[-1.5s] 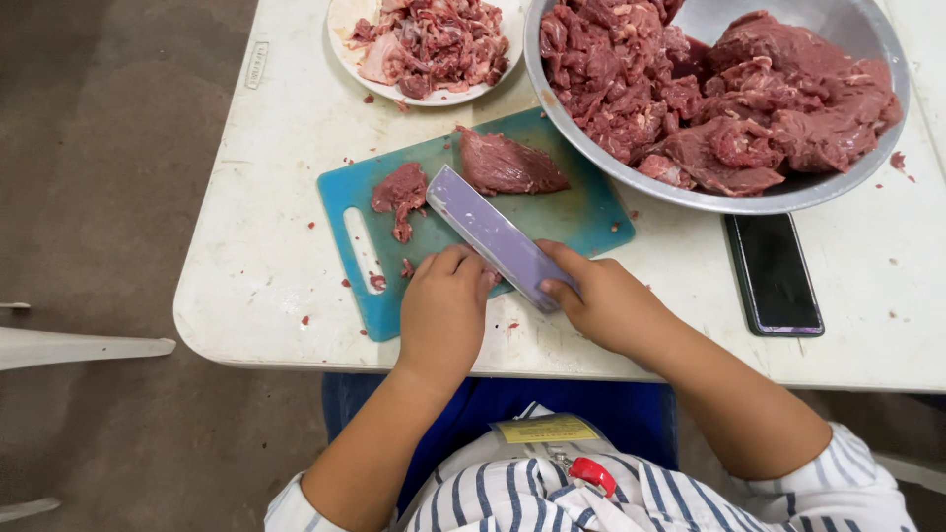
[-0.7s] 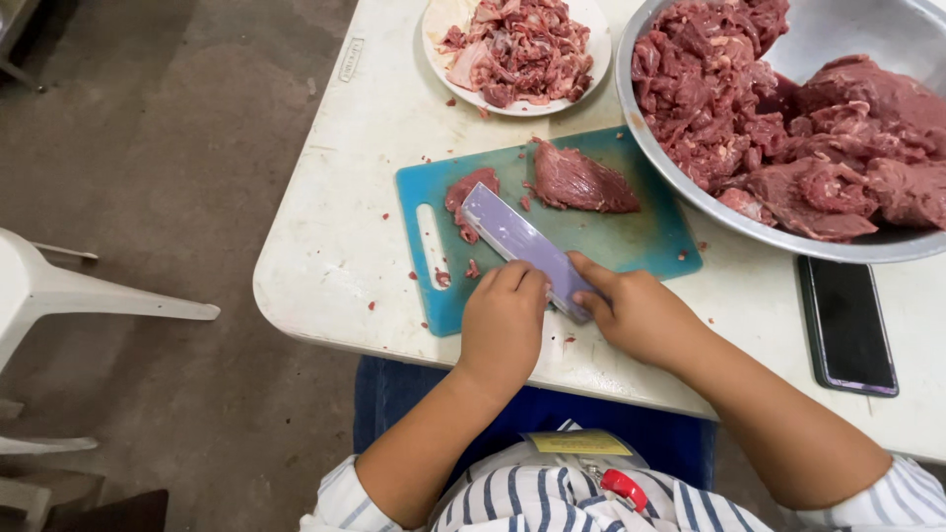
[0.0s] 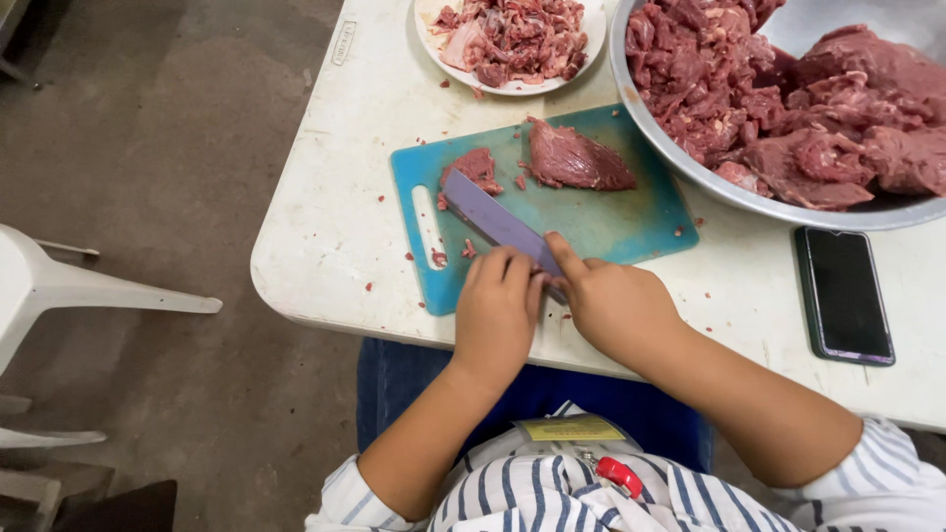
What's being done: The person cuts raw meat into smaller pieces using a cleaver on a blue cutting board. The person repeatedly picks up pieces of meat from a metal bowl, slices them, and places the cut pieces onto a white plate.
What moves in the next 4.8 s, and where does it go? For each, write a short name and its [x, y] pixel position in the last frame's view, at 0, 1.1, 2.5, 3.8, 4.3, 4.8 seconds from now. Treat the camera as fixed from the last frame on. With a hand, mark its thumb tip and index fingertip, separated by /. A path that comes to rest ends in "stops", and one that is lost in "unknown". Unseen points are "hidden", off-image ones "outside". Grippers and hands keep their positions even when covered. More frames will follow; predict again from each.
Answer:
purple cleaver: [520, 241] [564, 233] [635, 178] [549, 248] [541, 253] [531, 248]
ragged strip of raw meat: [535, 270] [501, 253] hidden [519, 246] stops
left hand: [542, 274]/[530, 270] [494, 250]/[493, 254] [531, 254]/[525, 231] [528, 263]/[525, 262] [523, 260]/[522, 259] [517, 252]/[513, 252]
right hand: [563, 287]/[554, 241] [603, 266]/[594, 226] [657, 226]/[661, 182] [583, 289]/[577, 237] [568, 302]/[575, 257] [556, 302]/[567, 258]

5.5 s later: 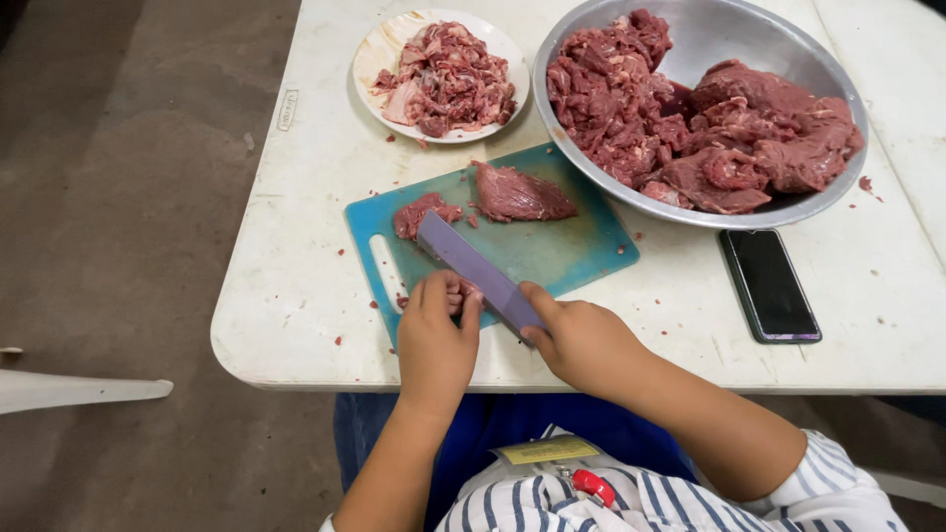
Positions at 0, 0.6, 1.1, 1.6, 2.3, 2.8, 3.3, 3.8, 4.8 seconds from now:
purple cleaver: [495, 288] [528, 292] [524, 280] [500, 278] [553, 246] [555, 188] [554, 197] [549, 210] [544, 236]
ragged strip of raw meat: [463, 291] [481, 286] [484, 279] [481, 292] [477, 275] [426, 237] [456, 231] [451, 234] hidden
small clump of raw meat slices: [418, 214] [418, 214] [418, 214] [418, 214] [418, 214] [418, 214] [418, 214] [445, 220] [656, 54]
left hand: [475, 298]/[458, 286] [459, 285]/[451, 292] [477, 287]/[470, 296] [487, 295]/[476, 304] [424, 270]/[424, 277] [403, 200]/[418, 186] [415, 176]/[420, 155] [449, 258]/[446, 217] [631, 76]/[663, 57]
right hand: [530, 334]/[525, 294] [563, 336]/[567, 316] [558, 333]/[558, 302] [540, 336]/[525, 277] [580, 288]/[570, 238] [580, 224]/[570, 182] [578, 231]/[564, 189] [572, 238]/[558, 199] [560, 248]/[548, 217]

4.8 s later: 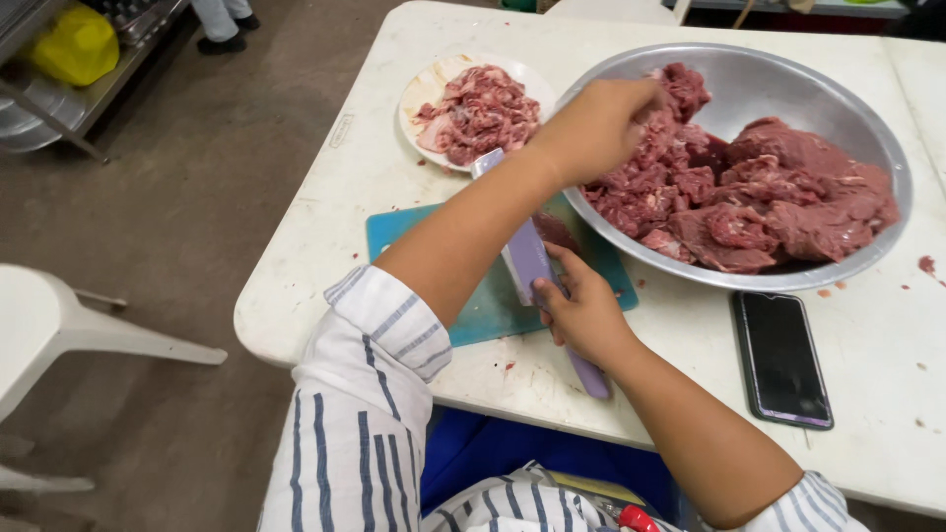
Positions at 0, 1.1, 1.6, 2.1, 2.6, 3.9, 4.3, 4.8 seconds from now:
purple cleaver: [529, 266] [561, 224] [558, 220] [557, 221] [556, 227] [549, 237] stops
large tapered chunk of raw meat: [553, 232] [508, 230] [502, 228] [494, 235] [499, 237] [475, 246] stops
left hand: [627, 125]/[660, 110] [490, 240]/[497, 219] [485, 234]/[487, 234] [479, 228]/[483, 230] [489, 239]/[473, 228] [457, 217]/[453, 228] stops
right hand: [540, 279]/[538, 249] [564, 260]/[569, 224] [560, 262]/[566, 223] [554, 263]/[565, 227] [552, 265]/[562, 228] [546, 267]/[555, 232] stops

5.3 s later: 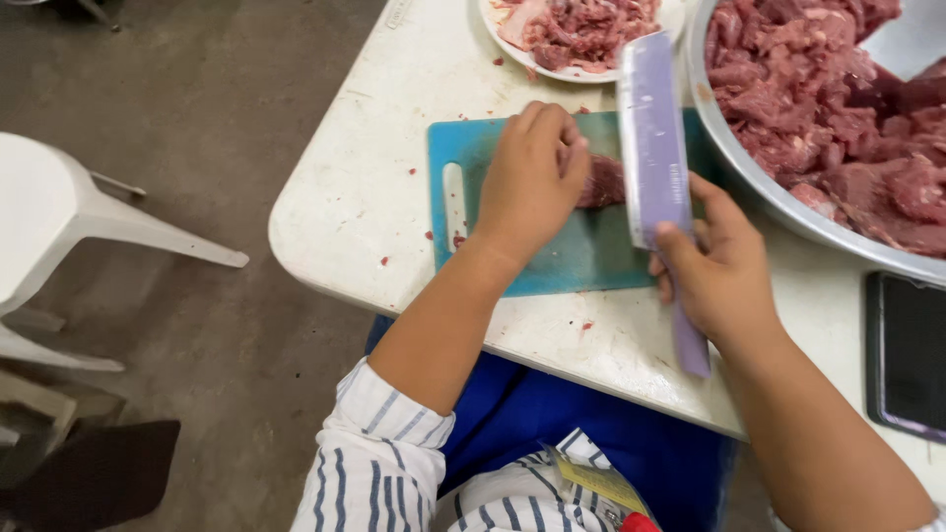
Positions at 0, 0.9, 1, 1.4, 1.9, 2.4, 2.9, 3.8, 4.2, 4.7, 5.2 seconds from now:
purple cleaver: [661, 189] [660, 239] [660, 239] [660, 239] [659, 232] [664, 236] [669, 239] [655, 256] [672, 254] stops
large tapered chunk of raw meat: [596, 180] [576, 177] [575, 175] [580, 179] [581, 181] [589, 180] [574, 184] [589, 206] [578, 217] [540, 209] [559, 190]
left hand: [576, 146]/[570, 148] [559, 182]/[535, 137] [559, 182]/[533, 138] [563, 188]/[543, 141] [569, 200]/[555, 154] [571, 193]/[569, 155] [574, 207]/[546, 159] [570, 228]/[578, 178] [589, 201]/[565, 166] [481, 226]/[499, 220] [547, 194]/[538, 177]
right hand: [662, 227]/[675, 176] [868, 325]/outside [866, 323]/outside [820, 333]/outside [663, 314]/[712, 234] [690, 318]/[716, 230] [688, 287]/[714, 229] [683, 289]/[683, 276] [692, 284]/[691, 266] stops

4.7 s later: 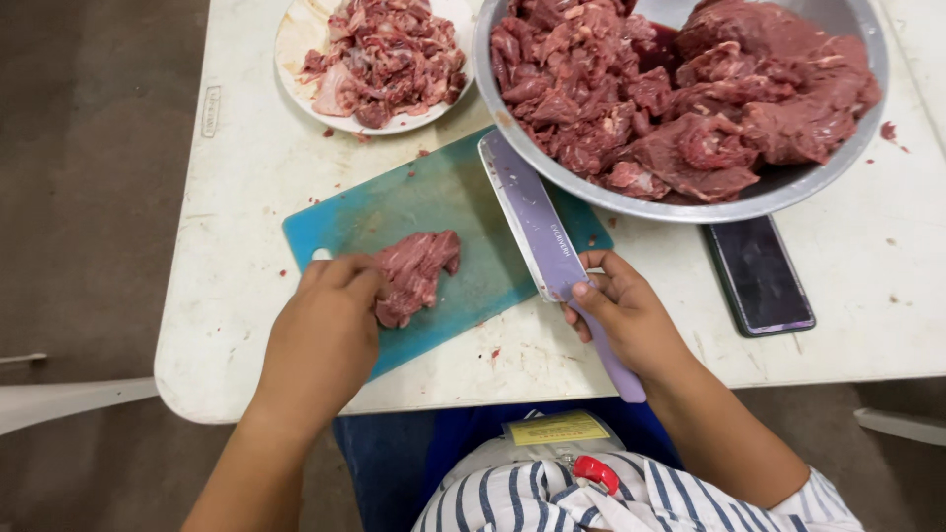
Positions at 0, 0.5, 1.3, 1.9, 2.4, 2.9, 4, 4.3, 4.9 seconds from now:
purple cleaver: [553, 257] [552, 260] [476, 258] [498, 289] [451, 267] [403, 247] [431, 295] [409, 296] [516, 328]
large tapered chunk of raw meat: [412, 273] [421, 251] [430, 264] [417, 269] [410, 270] [389, 260] [388, 265] [382, 270] [408, 284]
small fatty slice of raw meat: hidden hidden hidden hidden hidden [398, 281] [401, 293] [400, 297] [347, 271]
left hand: [363, 311]/[378, 298] [414, 256]/[403, 240] [419, 287]/[414, 274] [417, 291]/[413, 289] [407, 293]/[404, 296] [398, 305]/[401, 305] [397, 314]/[402, 312] [380, 312]/[385, 309] [301, 282]/[305, 258]
right hand: [576, 286]/[568, 271] [573, 291]/[565, 274] [502, 294]/[488, 238] [528, 332]/[517, 278] [484, 309]/[470, 258] [438, 291]/[425, 244] [465, 341]/[445, 286] [449, 341]/[432, 291] [559, 363]/[537, 316]

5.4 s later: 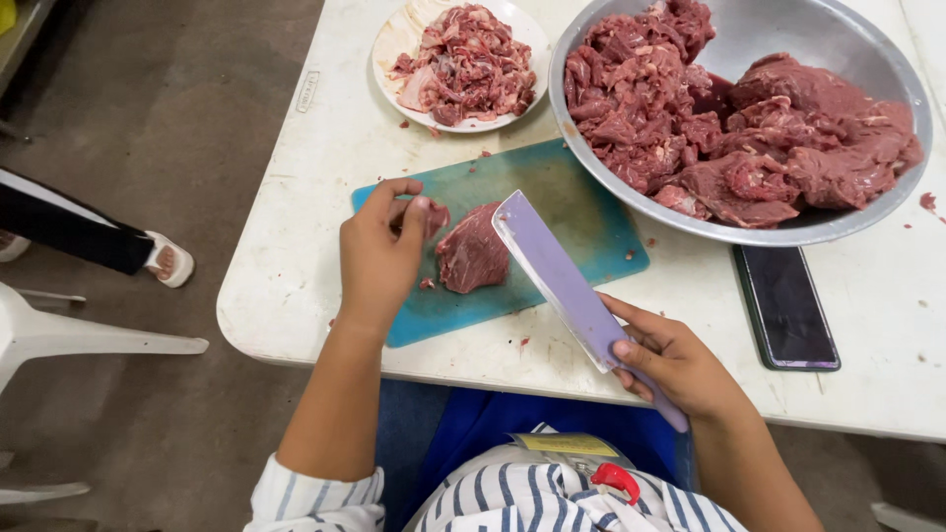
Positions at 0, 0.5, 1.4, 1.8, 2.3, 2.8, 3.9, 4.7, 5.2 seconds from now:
purple cleaver: [579, 303] [582, 303] [590, 288] [528, 240] [540, 285] [506, 255] [483, 258] [472, 268] [487, 290]
large tapered chunk of raw meat: [473, 250] [473, 250] [504, 257] [497, 265] [491, 260] [480, 258] [471, 231] [467, 237] [471, 240]
small fatty slice of raw meat: [429, 217] [430, 198] stops
left hand: [419, 203]/[424, 192] [432, 217]/[423, 188] [471, 259]/[470, 240] [493, 285]/[490, 270] [488, 279]/[484, 272] [480, 280]/[480, 278] [466, 285]/[469, 281] stops
right hand: [618, 348]/[599, 300] [619, 350]/[599, 303] [610, 332]/[600, 286] [554, 280]/[545, 226] [571, 337]/[565, 279] [537, 304]/[529, 252] [517, 305]/[504, 254] [507, 315]/[490, 264] [514, 328]/[499, 275]

